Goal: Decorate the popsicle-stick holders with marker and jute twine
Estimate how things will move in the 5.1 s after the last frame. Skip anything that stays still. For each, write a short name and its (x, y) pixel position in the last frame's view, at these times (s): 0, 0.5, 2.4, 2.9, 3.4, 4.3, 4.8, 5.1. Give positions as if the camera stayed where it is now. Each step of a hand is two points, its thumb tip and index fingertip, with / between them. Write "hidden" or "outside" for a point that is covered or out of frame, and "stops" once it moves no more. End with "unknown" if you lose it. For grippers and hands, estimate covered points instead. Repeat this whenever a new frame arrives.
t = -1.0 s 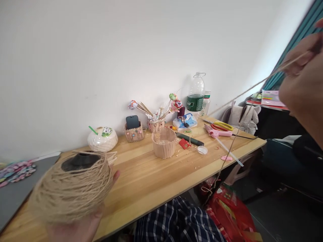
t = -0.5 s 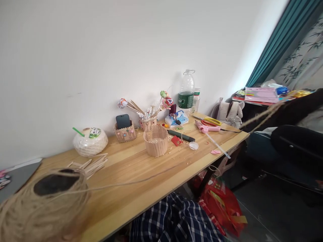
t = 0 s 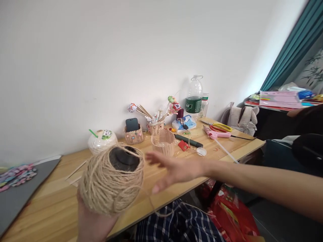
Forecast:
ball of jute twine: (112, 179) (106, 173) (122, 162) (113, 175) stops
left hand: (85, 182)/(95, 161) (88, 180)/(91, 163) (123, 170)/(111, 158) (106, 169)/(100, 149) (140, 124)/(141, 138) (136, 87)/(138, 93) (118, 100)/(120, 102) (104, 85)/(106, 86)
right hand: (156, 191)/(144, 160) (199, 84)/(201, 92) (214, 81)/(205, 91) (156, 136)/(148, 137) (179, 61)/(175, 66) (136, 99)/(139, 103) outside/(220, 15) (179, 36)/(180, 54)

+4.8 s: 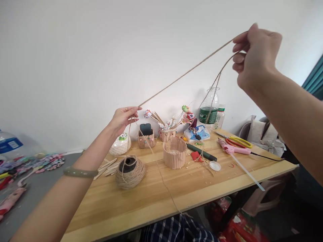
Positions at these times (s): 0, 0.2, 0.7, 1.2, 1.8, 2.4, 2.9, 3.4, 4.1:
ball of jute twine: (130, 172) (130, 172) (130, 172) (130, 172) (130, 172) (130, 172) (136, 179) (141, 162) (145, 162)
left hand: (139, 108)/(140, 109) (130, 95)/(131, 95) (135, 48)/(139, 49) (87, 67)/(92, 66) (160, 92)/(163, 95) (146, 123)/(146, 124) (127, 120)/(126, 120) (74, 79)/(78, 78) (105, 103)/(107, 102)
right hand: (253, 29)/(238, 42) (199, 60)/(199, 74) (137, 143)/(137, 143) (184, 110)/(182, 103) (157, 99)/(158, 105) (197, 59)/(191, 67) (130, 205)/(129, 170) (144, 156)/(146, 147) (220, 110)/(221, 119)

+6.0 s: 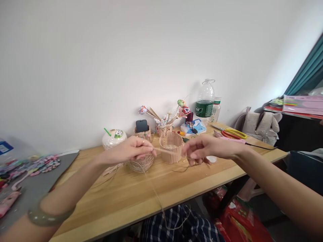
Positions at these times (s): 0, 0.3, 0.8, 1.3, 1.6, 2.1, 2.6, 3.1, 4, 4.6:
right hand: (188, 157)/(182, 157) (165, 176)/(164, 173) (159, 130)/(155, 138) (231, 72)/(231, 68) (176, 59)/(172, 60) (262, 52)/(253, 56) (193, 149)/(185, 145) (177, 146)/(180, 150) (140, 126)/(143, 123) unknown

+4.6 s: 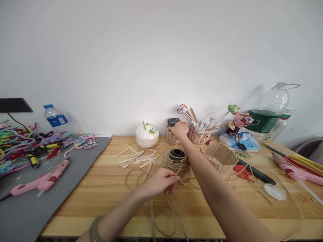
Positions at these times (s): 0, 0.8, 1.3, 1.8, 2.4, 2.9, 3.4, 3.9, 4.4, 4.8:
left hand: (183, 177)/(182, 188) (187, 179)/(184, 189) (186, 178)/(183, 188) (189, 169)/(189, 180) (182, 153)/(177, 165) (157, 127)/(153, 136) (184, 145)/(176, 157) (194, 165)/(181, 179) (158, 162)/(153, 169) (182, 160)/(189, 161)

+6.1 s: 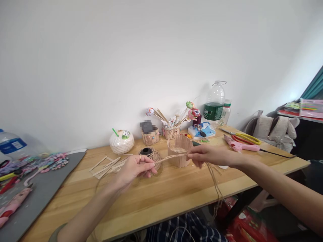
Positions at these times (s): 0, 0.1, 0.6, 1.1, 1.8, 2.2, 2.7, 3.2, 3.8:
round popsicle-stick holder: (180, 151) (180, 151) (180, 151) (180, 151) (180, 151) (180, 151) (180, 151) (184, 157) (185, 153)
left hand: (156, 164)/(154, 167) (158, 166)/(156, 168) (163, 182)/(161, 188) (146, 166)/(151, 161) (162, 189)/(165, 194) (126, 174)/(130, 178) (172, 158)/(175, 150) (172, 145)/(177, 142) (186, 161)/(184, 149)
right hand: (186, 157)/(189, 164) (182, 165)/(180, 161) (175, 186)/(171, 195) (185, 182)/(190, 189) (183, 181)/(186, 192) (202, 168)/(206, 181) (209, 143)/(202, 147) (196, 145)/(197, 149) (188, 156)/(189, 159)

